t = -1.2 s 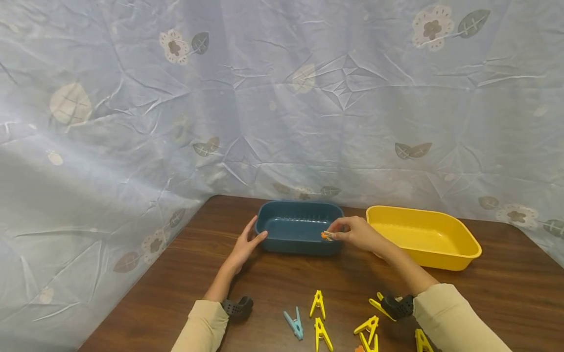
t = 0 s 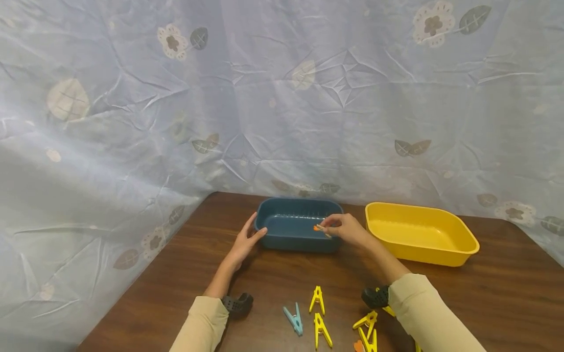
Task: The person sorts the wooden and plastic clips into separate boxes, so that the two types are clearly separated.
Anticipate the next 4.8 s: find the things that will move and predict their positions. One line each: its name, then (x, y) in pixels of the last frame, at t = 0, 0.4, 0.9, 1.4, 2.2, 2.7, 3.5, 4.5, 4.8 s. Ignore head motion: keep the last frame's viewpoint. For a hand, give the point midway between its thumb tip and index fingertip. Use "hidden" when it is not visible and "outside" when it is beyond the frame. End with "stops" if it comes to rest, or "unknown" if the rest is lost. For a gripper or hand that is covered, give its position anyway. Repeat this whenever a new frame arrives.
right hand: (321, 229) (321, 229) (321, 228) (321, 228) (322, 228) (322, 227) (322, 228) (326, 229) (342, 245)

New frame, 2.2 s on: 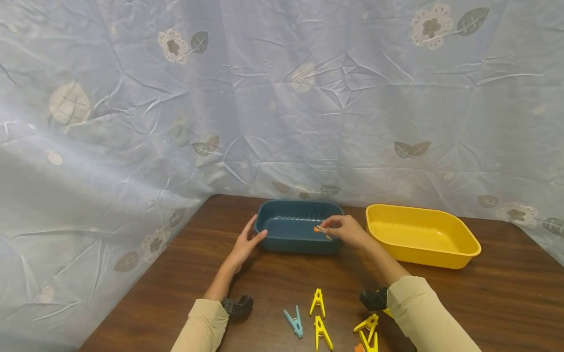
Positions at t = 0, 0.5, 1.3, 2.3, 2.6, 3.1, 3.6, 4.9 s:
right hand: (322, 230) (322, 229) (322, 230) (327, 231) (342, 247) (381, 276) (394, 297) (394, 295)

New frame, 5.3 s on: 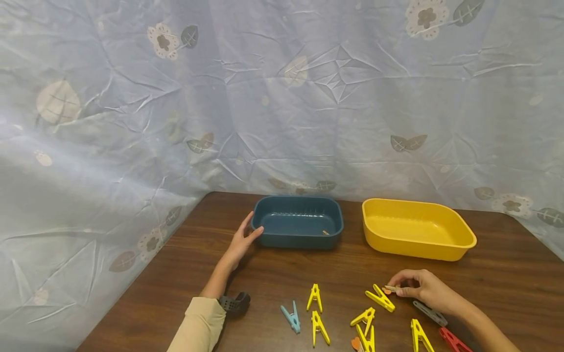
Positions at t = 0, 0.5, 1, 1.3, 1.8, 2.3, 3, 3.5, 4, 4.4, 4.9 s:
wooden clip with orange decoration: (390, 288) (390, 287) (387, 284) (385, 280) (377, 268) (362, 258) (345, 242) (336, 235) (325, 227) (319, 221) (319, 220)
right hand: (390, 288) (390, 287) (387, 283) (385, 279) (377, 266) (362, 257) (346, 241) (337, 235) (326, 227) (321, 222) (320, 222)

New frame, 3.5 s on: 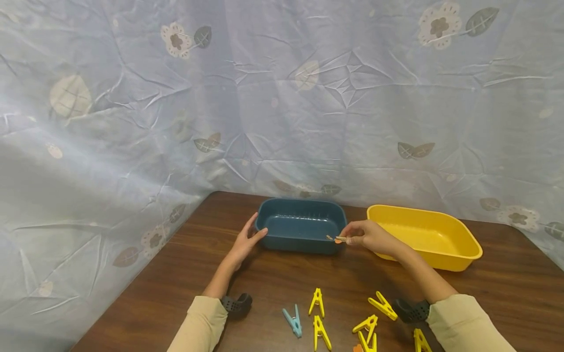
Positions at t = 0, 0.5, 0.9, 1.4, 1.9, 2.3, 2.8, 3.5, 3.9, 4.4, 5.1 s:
wooden clip with orange decoration: (341, 240) (330, 231) (324, 225) (323, 224) (322, 225) (323, 225) (322, 225) (322, 225) (325, 234) stops
right hand: (342, 240) (330, 231) (325, 226) (324, 226) (324, 227) (324, 226) (323, 226) (323, 227) (324, 225) (327, 222) (336, 274)

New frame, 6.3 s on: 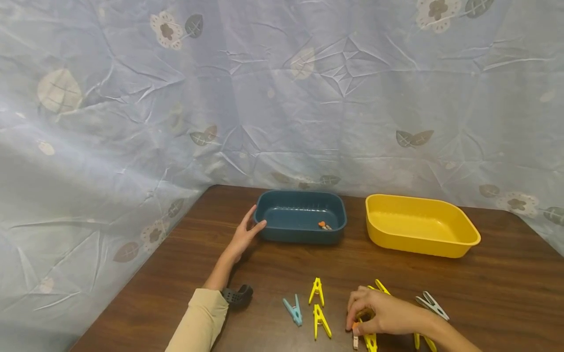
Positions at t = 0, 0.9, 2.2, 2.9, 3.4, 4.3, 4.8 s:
wooden clip with orange decoration: (356, 335) (346, 317) (337, 278) (334, 262) (330, 246) (325, 223) (323, 216)
right hand: (349, 328) (345, 316) (339, 276) (334, 261) (330, 245) (325, 223) (321, 216)

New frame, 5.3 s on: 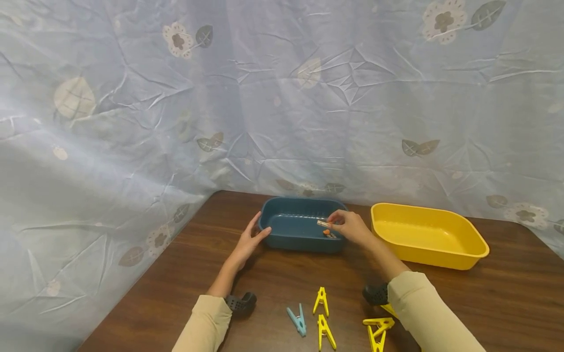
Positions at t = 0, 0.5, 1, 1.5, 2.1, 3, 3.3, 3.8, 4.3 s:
wooden clip with orange decoration: (325, 225) (324, 226) (324, 227) (324, 227) (327, 237) stops
right hand: (326, 224) (325, 226) (325, 226) (325, 226) (327, 221) (471, 235) (474, 242) (475, 245) (475, 247)

